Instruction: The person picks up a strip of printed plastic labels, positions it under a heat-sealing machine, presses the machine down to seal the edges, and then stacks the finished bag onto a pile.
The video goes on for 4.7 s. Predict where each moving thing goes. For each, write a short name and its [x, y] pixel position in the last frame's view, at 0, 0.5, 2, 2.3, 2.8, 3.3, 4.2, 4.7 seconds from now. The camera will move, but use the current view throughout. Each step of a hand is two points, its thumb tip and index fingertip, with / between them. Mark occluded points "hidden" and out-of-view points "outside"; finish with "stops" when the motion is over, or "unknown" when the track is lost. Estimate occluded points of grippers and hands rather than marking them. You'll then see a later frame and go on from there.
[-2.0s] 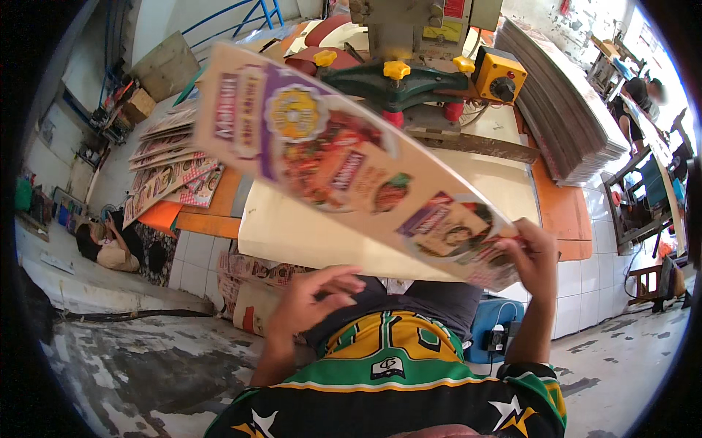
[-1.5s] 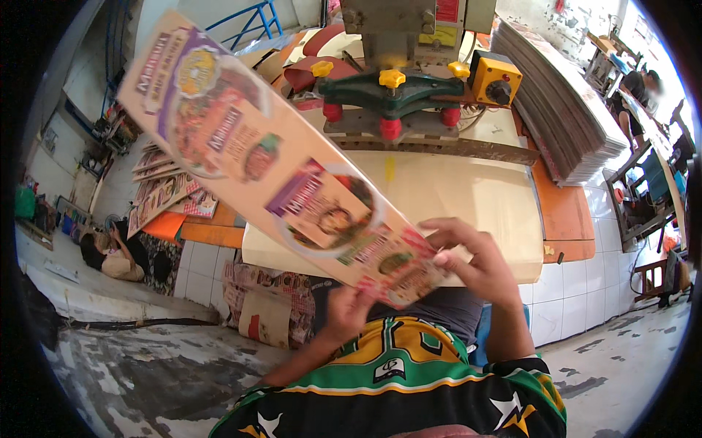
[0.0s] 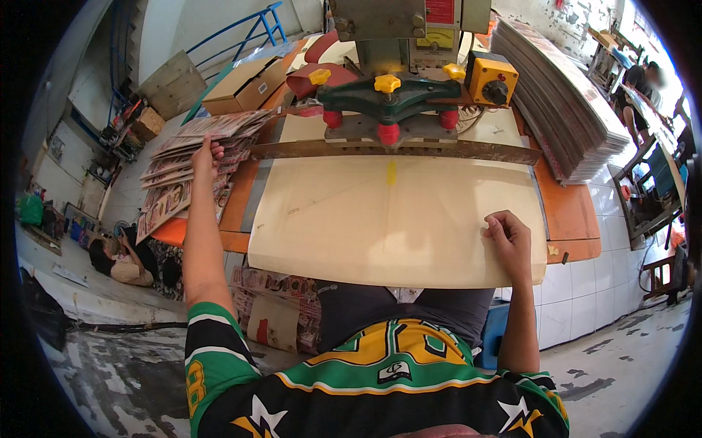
printed label strip in clear plastic: [208, 129] [210, 126] [222, 125] stops
left hand: [207, 133]/[215, 143] [217, 129]/[224, 136] [273, 216]/[285, 225] stops
right hand: [492, 220]/[490, 223] [494, 221]/[492, 224] [631, 137]/[629, 140] [628, 131]/[627, 144] [630, 126]/[629, 139] [634, 117]/[629, 124] [625, 114]/[620, 112] [627, 121]/[621, 122]

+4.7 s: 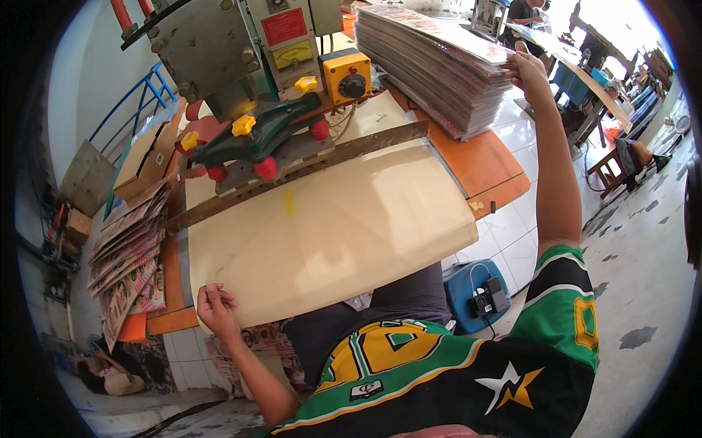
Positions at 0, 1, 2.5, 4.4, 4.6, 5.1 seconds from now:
printed label strip in clear plastic: [441, 31] [442, 32] [429, 22] [348, 260] [344, 268] [348, 280]
left hand: [208, 284]/[221, 288] [210, 283]/[221, 287] [209, 285]/[221, 288] [190, 297]/[197, 297] [185, 304]/[191, 298] [186, 308]/[194, 307]
right hand: [511, 53]/[506, 57] [506, 57]/[519, 71] [495, 31]/[492, 30] [482, 160]/[466, 169] [470, 174]/[453, 178] [470, 181]/[449, 184]

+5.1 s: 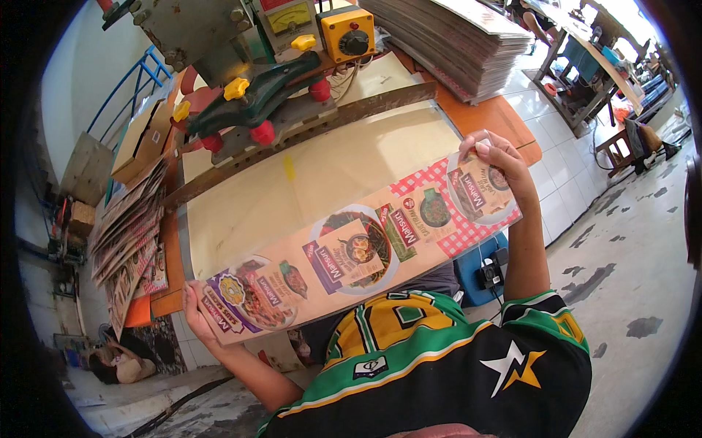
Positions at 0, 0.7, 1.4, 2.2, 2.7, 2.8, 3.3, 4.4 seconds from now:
printed label strip in clear plastic: [353, 250] [356, 256] [330, 197] [326, 179] [320, 161] [321, 163] [318, 165] [313, 169]
left hand: [186, 288]/[195, 285] [188, 286]/[198, 288] [173, 264]/[174, 261] [210, 230]/[203, 215] [206, 214]/[205, 201] [206, 214]/[205, 202] [208, 212]/[205, 205] [208, 212]/[206, 207]
right hand: [483, 144]/[460, 147] [482, 147]/[471, 163] [464, 132]/[461, 134] [436, 139]/[432, 128] [425, 124]/[422, 118] stops

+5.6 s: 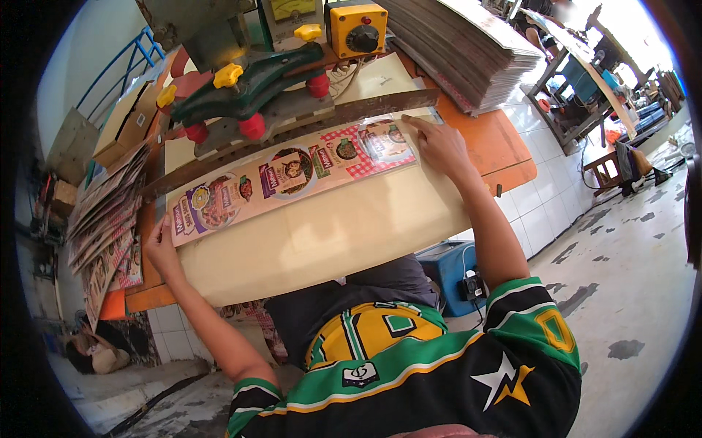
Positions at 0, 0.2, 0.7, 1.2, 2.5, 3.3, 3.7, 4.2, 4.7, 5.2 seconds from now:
left hand: [166, 218]/[165, 216] [166, 219]/[165, 215] [166, 219]/[165, 216] [169, 220]/[168, 215] [177, 219]/[174, 210] [177, 217]/[176, 209] [187, 240]/[180, 226] stops
right hand: [420, 134]/[409, 120] [420, 133]/[408, 118] [422, 133]/[413, 116] [415, 138]/[409, 128] [403, 142]/[411, 134] [407, 142]/[412, 134] [409, 158]/[412, 142] [414, 157]/[421, 158] [412, 159]/[416, 153] [412, 160]/[411, 147]

